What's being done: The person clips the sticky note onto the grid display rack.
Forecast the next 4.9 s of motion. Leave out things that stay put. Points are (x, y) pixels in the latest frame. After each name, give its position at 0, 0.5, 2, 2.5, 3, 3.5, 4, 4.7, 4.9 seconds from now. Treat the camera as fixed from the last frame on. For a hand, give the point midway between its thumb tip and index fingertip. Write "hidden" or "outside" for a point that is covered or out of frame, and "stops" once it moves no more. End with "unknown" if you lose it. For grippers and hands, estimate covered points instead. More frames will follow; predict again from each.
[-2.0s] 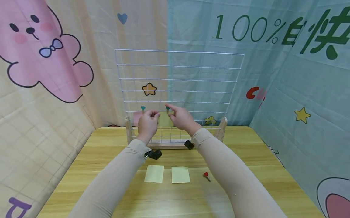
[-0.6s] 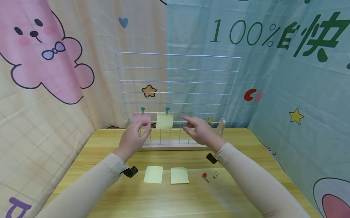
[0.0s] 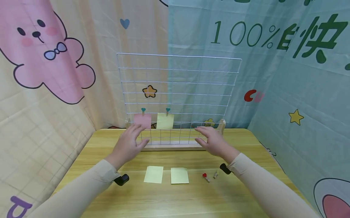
left hand: (145, 134) (144, 140) (145, 154) (145, 158) (146, 161) (147, 163) (148, 165) (151, 169) (151, 170)
right hand: (194, 134) (200, 141) (207, 157) (208, 160) (209, 162) (209, 165) (210, 170) (212, 178) (212, 179)

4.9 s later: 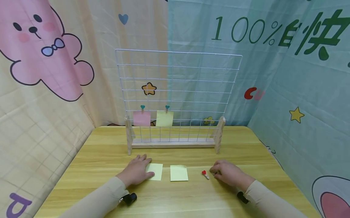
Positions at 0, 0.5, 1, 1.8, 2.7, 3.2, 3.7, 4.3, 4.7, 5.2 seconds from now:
pale yellow sticky note: (154, 172) (154, 172) (154, 171) (154, 171) (153, 164) (159, 154) (165, 148) (170, 143) (175, 136) (180, 129)
wooden clip with yellow heart: hidden hidden hidden (215, 168) (213, 165) (212, 159) (209, 153) (208, 148) (204, 139) (199, 127)
left hand: (151, 168) (152, 168) (151, 170) (149, 170) (148, 160) (152, 152) (158, 144) (162, 138) (167, 133) (172, 123)
right hand: (212, 176) (213, 177) (213, 175) (214, 170) (213, 167) (212, 161) (210, 157) (209, 151) (206, 140) (201, 128)

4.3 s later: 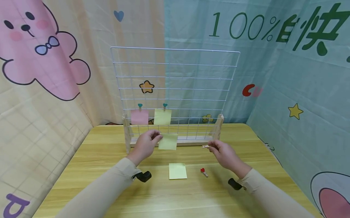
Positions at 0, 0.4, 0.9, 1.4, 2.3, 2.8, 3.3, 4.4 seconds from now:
pale yellow sticky note: (168, 142) (173, 134) (178, 128) (182, 120) (183, 117) stops
wooden clip with yellow heart: (206, 146) (203, 136) (197, 125) (194, 114) (187, 109) stops
left hand: (161, 137) (165, 131) (171, 122) (174, 115) (177, 112) stops
right hand: (208, 148) (204, 138) (199, 126) (195, 115) (189, 109) stops

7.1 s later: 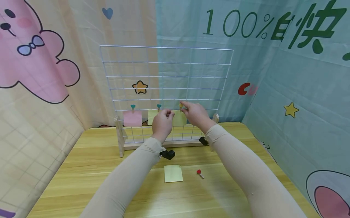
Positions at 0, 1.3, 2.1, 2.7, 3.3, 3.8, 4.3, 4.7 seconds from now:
left hand: (172, 112) (167, 120) (158, 134) (153, 140) (151, 146) (152, 151) (154, 157) (159, 163)
right hand: (179, 105) (179, 107) (193, 122) (205, 133) (211, 142) (213, 148) (212, 153) (208, 159)

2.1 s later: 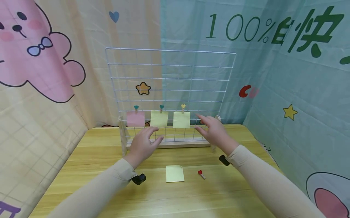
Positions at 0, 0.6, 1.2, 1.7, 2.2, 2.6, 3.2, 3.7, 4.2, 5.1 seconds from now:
left hand: (160, 134) (156, 139) (154, 145) (154, 150) (157, 155) (161, 162) (167, 170) (168, 172) stops
right hand: (195, 122) (206, 134) (212, 142) (214, 148) (213, 153) (209, 159) (201, 171) (201, 173) (200, 176) (202, 178)

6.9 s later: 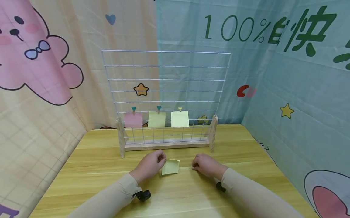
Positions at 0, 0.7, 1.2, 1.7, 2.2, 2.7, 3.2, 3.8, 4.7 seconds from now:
pale yellow sticky note: (171, 167) (179, 152) (184, 136) (191, 126) (193, 124) (199, 120) stops
wooden clip with red heart: (194, 168) (202, 149) (207, 133) (207, 125) (209, 123) (210, 119) (204, 114) (204, 111) (203, 111)
left hand: (164, 162) (170, 146) (175, 131) (183, 121) (187, 119) (192, 115) (194, 116) stops
right hand: (193, 170) (202, 150) (209, 134) (210, 126) (212, 125) (211, 120) (205, 114) (205, 111) (203, 110)

